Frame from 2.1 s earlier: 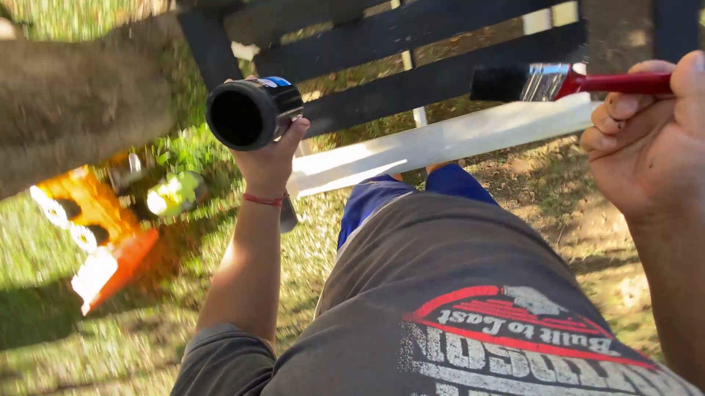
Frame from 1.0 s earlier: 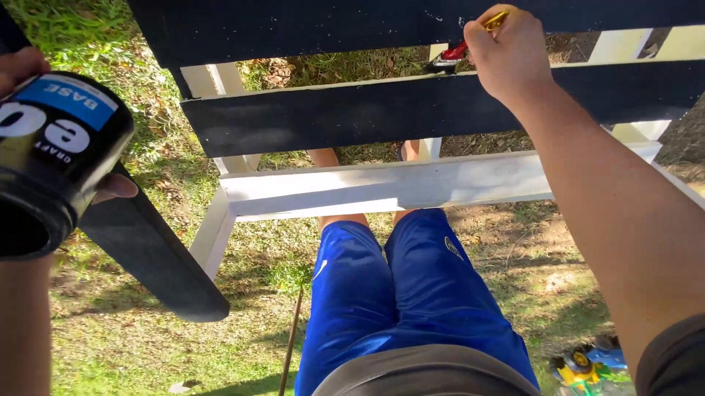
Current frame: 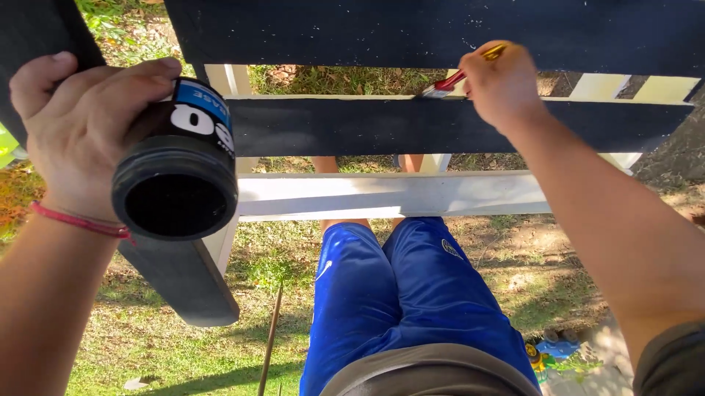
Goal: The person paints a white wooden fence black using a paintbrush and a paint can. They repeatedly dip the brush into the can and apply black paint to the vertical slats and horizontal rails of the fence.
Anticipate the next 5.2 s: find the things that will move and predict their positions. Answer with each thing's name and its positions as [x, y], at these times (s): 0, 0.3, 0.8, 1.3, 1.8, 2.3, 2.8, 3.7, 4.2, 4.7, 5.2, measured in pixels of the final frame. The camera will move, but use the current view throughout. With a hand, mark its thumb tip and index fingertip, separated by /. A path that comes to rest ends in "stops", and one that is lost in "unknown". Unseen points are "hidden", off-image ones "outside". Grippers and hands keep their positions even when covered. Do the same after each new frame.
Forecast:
black paint jar: [180, 160] [180, 159] [182, 155] [181, 156] [182, 153] [185, 154] [185, 153] [185, 150] [192, 152] [190, 152] [189, 158]
red and yellow paintbrush: [454, 78] [450, 79] [410, 75] [414, 78] [388, 63] [393, 74] [373, 69] [365, 79] [347, 70] [407, 75] [444, 77]
left hand: [160, 92]/[162, 88] [155, 90]/[160, 85] [149, 92]/[158, 85] [149, 101]/[156, 84] [148, 104]/[155, 83] [151, 100]/[159, 86] [155, 104]/[159, 83] [157, 107]/[158, 80] [171, 107]/[166, 81] [161, 102]/[166, 84] [169, 92]/[169, 83]
right hand: [466, 62]/[461, 75] [461, 66]/[459, 78] [421, 58]/[417, 71] [427, 58]/[423, 75] [401, 42]/[398, 61] [393, 48]/[410, 70] [379, 45]/[392, 62] [362, 54]/[379, 73] [353, 43]/[360, 62] [408, 49]/[412, 47] [454, 53]/[459, 68]

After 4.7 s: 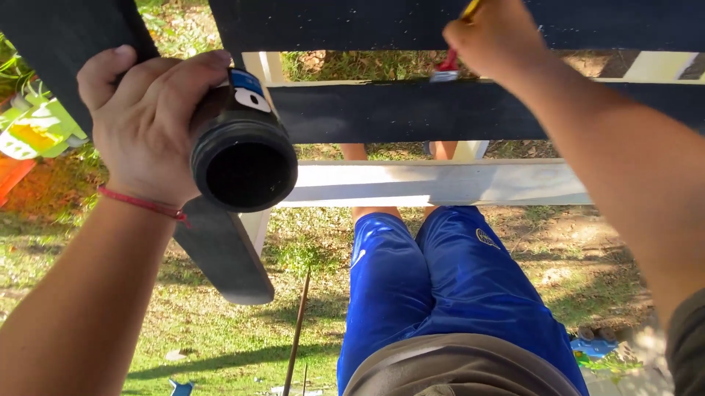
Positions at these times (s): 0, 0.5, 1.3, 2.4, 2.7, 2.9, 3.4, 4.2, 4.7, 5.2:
black paint jar: [242, 141] [240, 147] [237, 148] [238, 147] [236, 143] [222, 146] [177, 135] [190, 140] [195, 141] [196, 142]
red and yellow paintbrush: [451, 59] [490, 60] [579, 50] [562, 53] [539, 56] [480, 52] [243, 50] [231, 48] [216, 24] [228, 35]
left hand: [217, 92]/[221, 74] [224, 82]/[223, 73] [224, 83]/[220, 72] [225, 84]/[219, 72] [227, 77]/[219, 65] [210, 83]/[203, 72] [236, 138]/[165, 61] [242, 150]/[175, 68] [252, 150]/[176, 68] [246, 140]/[175, 68]
right hand: [453, 31]/[457, 29] [502, 34]/[507, 50] [607, 23]/[596, 37] [585, 27]/[588, 42] [564, 32]/[566, 44] [502, 32]/[491, 46] [227, 22]/[237, 29] [217, 43]/[240, 50] [200, 25]/[225, 37] [209, 28]/[237, 35]

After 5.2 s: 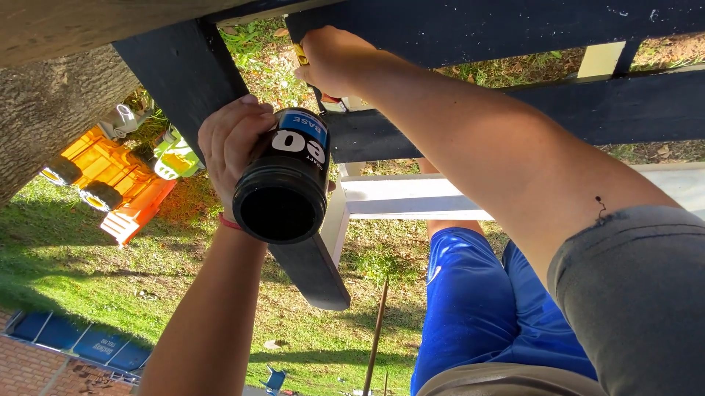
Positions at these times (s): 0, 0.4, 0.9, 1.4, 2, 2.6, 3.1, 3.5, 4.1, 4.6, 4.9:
red and yellow paintbrush: [312, 75] [312, 79] [300, 70] [342, 91] [352, 73] [368, 87] [376, 76] [379, 79] [434, 75] [412, 90] [410, 66]
left hand: [323, 172]/[270, 119] [321, 168]/[270, 119] [316, 160]/[272, 118] [279, 131]/[270, 113] [287, 134]/[269, 116] [282, 132]/[271, 114] [281, 125]/[271, 113] [283, 124]/[271, 111] [283, 129]/[271, 111] [280, 136]/[267, 114] [273, 136]/[267, 114]
right hand: [298, 71]/[320, 73] [297, 83]/[317, 82] [285, 69]/[303, 71] [328, 89]/[344, 91] [332, 58]/[358, 53] [347, 80]/[374, 81] [359, 58]/[374, 52] [374, 76]/[375, 82] [446, 65]/[429, 69] [411, 90]/[406, 94] [409, 58]/[407, 66]

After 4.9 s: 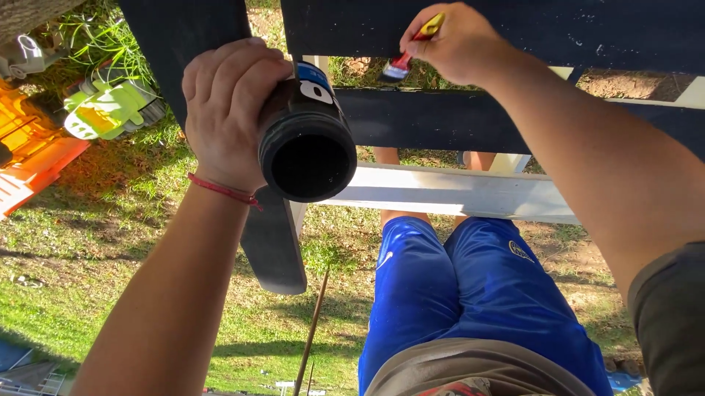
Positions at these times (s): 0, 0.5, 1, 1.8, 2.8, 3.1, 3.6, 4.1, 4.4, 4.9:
red and yellow paintbrush: [408, 54] [401, 62] [407, 53] [403, 58] [445, 52] [453, 67] [450, 44] [423, 53] [404, 62] [438, 73]
left hand: [294, 92]/[288, 67] [298, 98]/[289, 68] [307, 101]/[288, 67] [300, 97]/[291, 67] [294, 93]/[291, 66] [296, 97]/[290, 68] [294, 90]/[294, 65] [295, 91]/[294, 72] [295, 91]/[290, 69] [308, 98]/[293, 68]
right hand: [408, 45]/[404, 53] [395, 53]/[395, 56] [404, 36]/[406, 42] [406, 52]/[400, 55] [446, 40]/[446, 45] [450, 57]/[447, 66] [462, 24]/[459, 21] [424, 23]/[433, 40] [392, 45]/[398, 46] [427, 65]/[433, 70]

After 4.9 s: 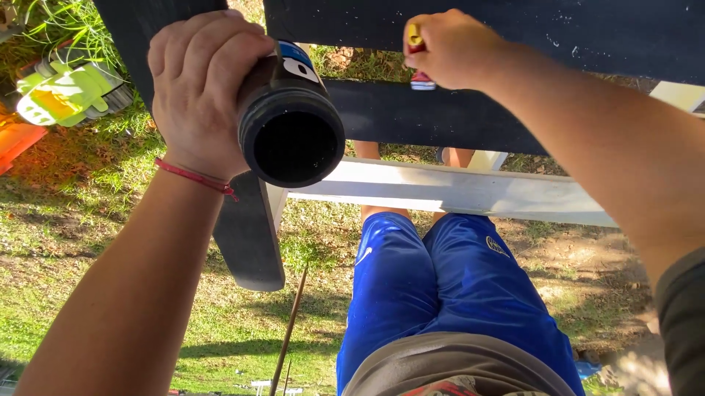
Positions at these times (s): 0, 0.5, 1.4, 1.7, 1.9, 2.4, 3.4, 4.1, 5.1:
red and yellow paintbrush: [419, 64] [435, 57] [486, 104] [530, 113] [481, 117] [516, 113] [361, 26] [323, 33] [356, 42]
left hand: [285, 76]/[268, 43] [267, 58]/[266, 43] [265, 53]/[264, 42] [274, 59]/[266, 39] [276, 60]/[266, 39] [268, 68]/[263, 40] [277, 68]/[273, 43] [283, 70]/[274, 44] [287, 70]/[274, 42]
right hand: [408, 55]/[413, 61] [434, 36]/[441, 40] [491, 97]/[493, 95] [550, 105]/[551, 106] [499, 110]/[501, 111] [524, 111]/[521, 108] [360, 6]/[360, 8] [313, 17]/[312, 16] [345, 33]/[343, 28]

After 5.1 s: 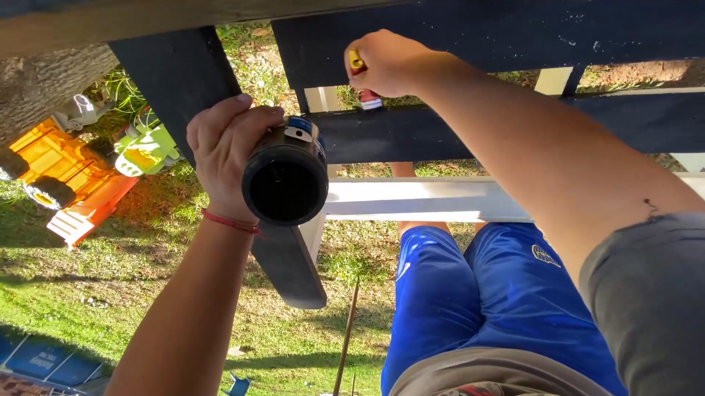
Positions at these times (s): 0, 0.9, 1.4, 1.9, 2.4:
red and yellow paintbrush: [363, 86] [376, 90] [534, 85] [587, 97] [457, 93]
right hand: [351, 81]/[350, 76] [367, 82]/[367, 89] [533, 72]/[530, 77] [588, 92]/[588, 91] [458, 87]/[455, 88]

